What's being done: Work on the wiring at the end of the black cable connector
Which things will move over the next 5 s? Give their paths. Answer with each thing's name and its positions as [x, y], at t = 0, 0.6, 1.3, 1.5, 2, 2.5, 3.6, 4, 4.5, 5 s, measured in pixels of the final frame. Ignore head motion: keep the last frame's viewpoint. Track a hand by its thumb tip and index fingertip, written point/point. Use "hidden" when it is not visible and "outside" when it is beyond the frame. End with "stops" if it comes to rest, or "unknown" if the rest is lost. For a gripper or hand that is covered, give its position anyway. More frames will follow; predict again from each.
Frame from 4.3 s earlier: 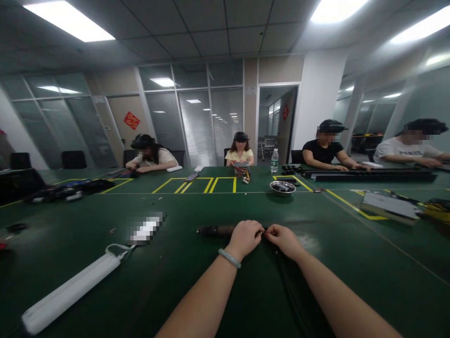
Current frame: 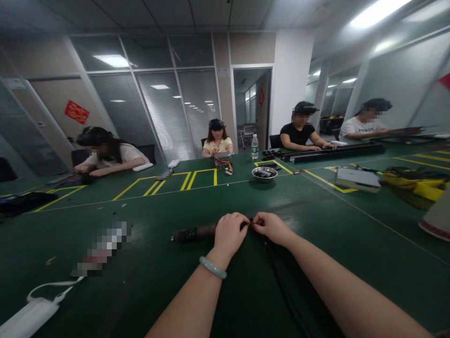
left hand: [246, 226]/[248, 224] [246, 225]/[249, 223] [244, 228]/[238, 219] [245, 228]/[239, 219] [246, 226]/[241, 216] [247, 225]/[249, 218] stops

